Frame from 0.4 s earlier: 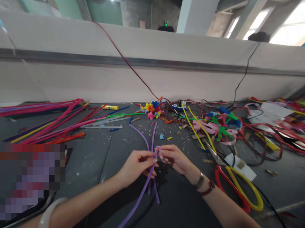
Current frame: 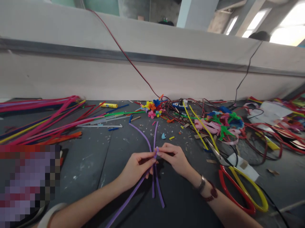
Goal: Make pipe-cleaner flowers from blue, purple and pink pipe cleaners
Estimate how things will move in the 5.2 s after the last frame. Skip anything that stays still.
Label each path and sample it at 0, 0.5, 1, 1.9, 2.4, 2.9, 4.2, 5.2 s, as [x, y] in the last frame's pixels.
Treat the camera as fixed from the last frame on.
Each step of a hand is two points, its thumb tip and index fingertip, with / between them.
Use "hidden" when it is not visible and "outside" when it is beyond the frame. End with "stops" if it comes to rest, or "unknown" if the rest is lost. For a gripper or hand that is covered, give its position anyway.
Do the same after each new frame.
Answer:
purple pipe cleaner: [135, 189] [127, 189] [131, 186] [122, 196] [117, 202] [114, 204] [122, 188] [123, 184]
left hand: [158, 161]/[160, 156] [156, 160]/[154, 168] [157, 163]/[156, 172] [158, 169]/[156, 175] [155, 162]/[158, 164] [154, 163]/[159, 163] [155, 159]/[156, 154] [153, 157]/[157, 152]
right hand: [158, 154]/[153, 151] [157, 162]/[149, 158] [159, 163]/[152, 157] [155, 164]/[158, 164] [157, 154]/[157, 154] [155, 159]/[151, 157] [157, 158]/[155, 159] [162, 160]/[156, 159]

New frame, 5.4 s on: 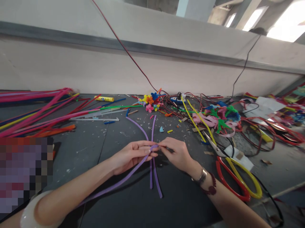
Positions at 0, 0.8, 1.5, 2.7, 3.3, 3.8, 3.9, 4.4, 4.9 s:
purple pipe cleaner: [123, 181] [170, 183] [173, 181] [174, 183] [175, 180] [179, 179] [179, 180] [181, 180] [153, 153]
left hand: [151, 151]/[156, 144] [154, 156]/[152, 153] [151, 150]/[150, 149] [149, 143]/[152, 140] [152, 150]/[152, 146] [153, 154]/[153, 152] [153, 154]/[153, 152] [153, 157]/[153, 153] [153, 151]/[153, 150]
right hand: [161, 147]/[156, 149] [153, 155]/[150, 159] [152, 158]/[152, 159] [153, 156]/[153, 157] [155, 156]/[153, 155] [154, 159]/[154, 164] [154, 159]/[155, 163] [154, 161]/[156, 165] [156, 158]/[156, 161]

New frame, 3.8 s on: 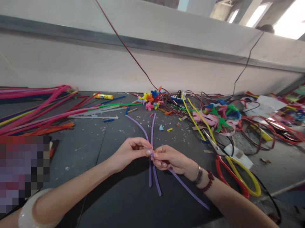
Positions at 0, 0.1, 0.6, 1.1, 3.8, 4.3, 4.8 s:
purple pipe cleaner: [178, 178] [178, 178] [180, 179] [152, 152] [139, 162] [140, 164] [139, 164]
red and yellow scissors: [224, 160] [224, 160] [224, 160] [224, 160] hidden [180, 205] [182, 200]
small looped purple pipe-cleaner piece: hidden hidden hidden hidden [159, 146] [161, 147] [156, 139]
left hand: [152, 152]/[152, 150] [152, 153]/[152, 150] [152, 155]/[152, 152] [152, 150]/[152, 148] [135, 167]/[137, 167] [138, 171]/[140, 171] [137, 170]/[138, 172]

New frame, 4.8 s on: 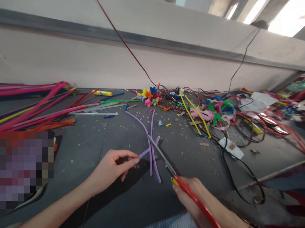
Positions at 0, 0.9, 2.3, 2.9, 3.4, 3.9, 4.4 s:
purple pipe cleaner: [141, 156] [139, 156] [127, 170] [131, 170] [137, 170] [131, 167] [135, 159]
red and yellow scissors: [180, 182] [204, 148] stops
left hand: [139, 160]/[140, 162] [131, 159]/[137, 159] [143, 160]/[138, 170] [143, 166]/[138, 170] [145, 164]/[136, 172] [144, 171]/[135, 175] [142, 160]/[143, 165]
right hand: [179, 192]/[182, 206] [144, 161]/[137, 168] [143, 162]/[138, 157] [146, 167]/[145, 164] [144, 170]/[138, 162] [141, 168]/[142, 167] [144, 156]/[144, 154]

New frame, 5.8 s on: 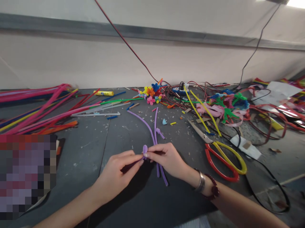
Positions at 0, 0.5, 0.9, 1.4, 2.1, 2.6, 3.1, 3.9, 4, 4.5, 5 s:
purple pipe cleaner: [142, 158] [134, 167] [141, 159] [132, 161] [132, 162] [133, 162] [141, 160] [146, 192] [151, 190] [153, 175] [155, 166]
left hand: [142, 162]/[148, 162] [141, 165]/[145, 165] [138, 162]/[142, 160] [141, 162]/[142, 163] [141, 163]/[139, 166] [139, 162]/[135, 161] [140, 157]/[137, 156] [144, 174]/[141, 167] [144, 174]/[140, 168] [141, 170]/[142, 165] [140, 165]/[145, 162]
right hand: [145, 156]/[143, 160] [144, 157]/[141, 162] [148, 155]/[150, 164] [148, 165]/[148, 173] [145, 167]/[147, 174] [144, 169]/[146, 174] [148, 163]/[145, 160] [146, 166]/[146, 175] [145, 168]/[147, 177] stops

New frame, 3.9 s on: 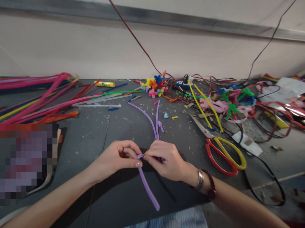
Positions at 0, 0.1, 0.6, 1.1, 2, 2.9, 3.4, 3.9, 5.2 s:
purple pipe cleaner: [145, 181] [150, 179] [152, 165] [155, 158] [146, 157] [151, 161] [153, 170] [154, 172] [157, 153]
left hand: [143, 164]/[141, 158] [143, 164]/[140, 158] [141, 160]/[142, 155] [140, 156]/[145, 153] [140, 156]/[142, 156] [140, 156]/[141, 155] [143, 159]/[142, 158] [143, 161]/[143, 160] [145, 145]/[144, 146]
right hand: [146, 157]/[146, 165] [145, 158]/[146, 167] [144, 160]/[144, 166] [143, 159]/[145, 166] [148, 160]/[146, 158] [144, 159]/[145, 166] [144, 163]/[144, 169] [146, 170]/[146, 170] [151, 147]/[148, 152]

